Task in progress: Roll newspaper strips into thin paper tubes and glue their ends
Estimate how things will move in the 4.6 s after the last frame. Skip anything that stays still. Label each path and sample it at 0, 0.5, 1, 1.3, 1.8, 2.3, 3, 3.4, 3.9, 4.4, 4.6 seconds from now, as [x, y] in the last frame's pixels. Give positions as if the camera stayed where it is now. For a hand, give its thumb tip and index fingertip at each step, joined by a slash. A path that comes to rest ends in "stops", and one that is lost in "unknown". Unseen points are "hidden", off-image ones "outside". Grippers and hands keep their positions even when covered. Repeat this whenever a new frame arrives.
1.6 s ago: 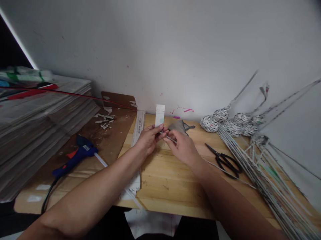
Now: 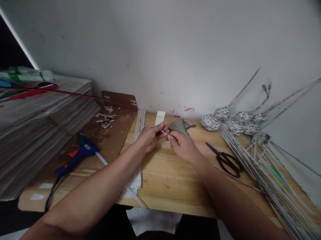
left hand: [163, 124]/[166, 125] [164, 123]/[166, 124] [163, 122]/[167, 125] [165, 124]/[167, 125] [164, 124]/[165, 122] [164, 124]/[165, 124] [165, 124]/[165, 124] stops

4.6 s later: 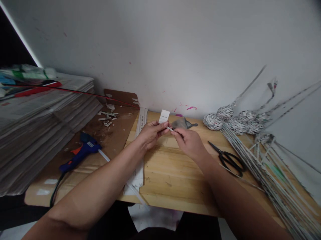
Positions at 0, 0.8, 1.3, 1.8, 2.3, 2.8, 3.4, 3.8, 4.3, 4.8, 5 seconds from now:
left hand: [169, 124]/[168, 123] [166, 122]/[165, 122] [166, 122]/[165, 122] [165, 122]/[165, 121] [167, 122]/[167, 122] [165, 121]/[167, 120] [174, 130]/[176, 128] [169, 128]/[168, 126] [167, 129]/[167, 127] [174, 130]/[172, 125] [174, 127]/[173, 126]
right hand: [172, 133]/[172, 137] [173, 133]/[173, 136] [173, 133]/[172, 135] [173, 133]/[173, 134] [173, 132]/[174, 139] [172, 134]/[171, 135] [172, 132]/[167, 130] [174, 132]/[170, 128] [174, 133]/[169, 130] [174, 131]/[171, 129] [173, 130]/[173, 129]

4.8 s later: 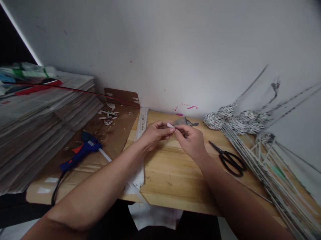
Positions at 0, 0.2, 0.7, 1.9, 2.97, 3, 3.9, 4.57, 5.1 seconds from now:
thin rolled newspaper tube: [174, 128] [173, 127] [172, 127] [161, 166] outside outside outside outside outside
left hand: [175, 129]/[173, 125] [175, 127]/[174, 125] [170, 120]/[168, 120] [151, 159]/[151, 150] outside outside outside outside/[129, 223] [120, 229]/[120, 213]
right hand: [175, 130]/[172, 128] [174, 130]/[174, 128] [175, 130]/[173, 134] [165, 176]/[160, 168] outside outside outside outside [117, 234]/[125, 219]

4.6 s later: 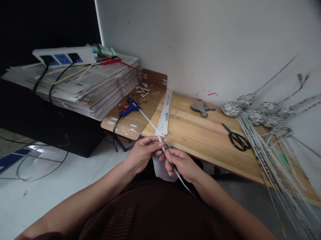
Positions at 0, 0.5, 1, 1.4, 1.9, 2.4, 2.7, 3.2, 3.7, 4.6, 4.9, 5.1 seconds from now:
thin rolled newspaper tube: [174, 166] [172, 163] [166, 157] [160, 155] [146, 151] [130, 147] [130, 150] [139, 151] [146, 149] stops
blue hot glue gun: [132, 107] [132, 107] [132, 107] [132, 107] [132, 107] [132, 103] [137, 102] [167, 110] [171, 124] [170, 127] stops
left hand: [164, 143]/[164, 140] [160, 140]/[158, 136] [157, 140]/[155, 134] [153, 134]/[151, 134] [138, 130]/[139, 129] [124, 132]/[125, 130] [119, 129]/[120, 127] [126, 126]/[129, 125] [133, 121]/[135, 118] stops
right hand: [165, 150]/[161, 160] [159, 140]/[162, 137] [156, 135]/[155, 137] [154, 131]/[154, 135] [143, 118]/[142, 121] [121, 106]/[124, 110] [132, 111]/[141, 109] [158, 121]/[152, 117] [163, 137]/[156, 135] [160, 137]/[158, 138] [160, 136]/[162, 142] [159, 136]/[158, 139]

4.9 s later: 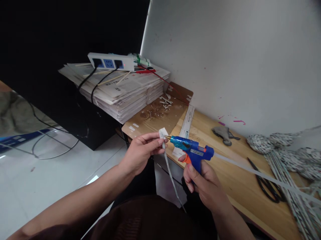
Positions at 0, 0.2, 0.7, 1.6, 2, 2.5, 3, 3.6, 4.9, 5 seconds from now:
left hand: [164, 141]/[164, 136] [163, 141]/[164, 135] [162, 141]/[162, 137] [161, 143]/[161, 140] [162, 142]/[160, 141] [162, 144]/[161, 140] [161, 145]/[160, 141] [162, 145]/[162, 141] [163, 146]/[162, 143] [163, 146]/[162, 144]
right hand: [188, 163]/[187, 170] [187, 163]/[182, 164] [188, 164]/[183, 164] unknown

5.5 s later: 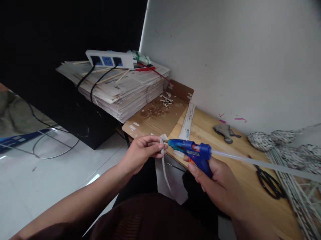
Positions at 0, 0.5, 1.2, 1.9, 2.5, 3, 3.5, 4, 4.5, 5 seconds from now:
thin rolled newspaper tube: [165, 173] [168, 173] [170, 173] [170, 172] [172, 172] stops
right hand: [191, 166]/[185, 157] [189, 170]/[183, 153] [194, 165]/[189, 163] [190, 164]/[184, 161] [189, 165]/[183, 161] [186, 164]/[180, 162] [189, 164]/[184, 163] [186, 164]/[180, 163] [185, 163]/[179, 162] [186, 164]/[181, 160]

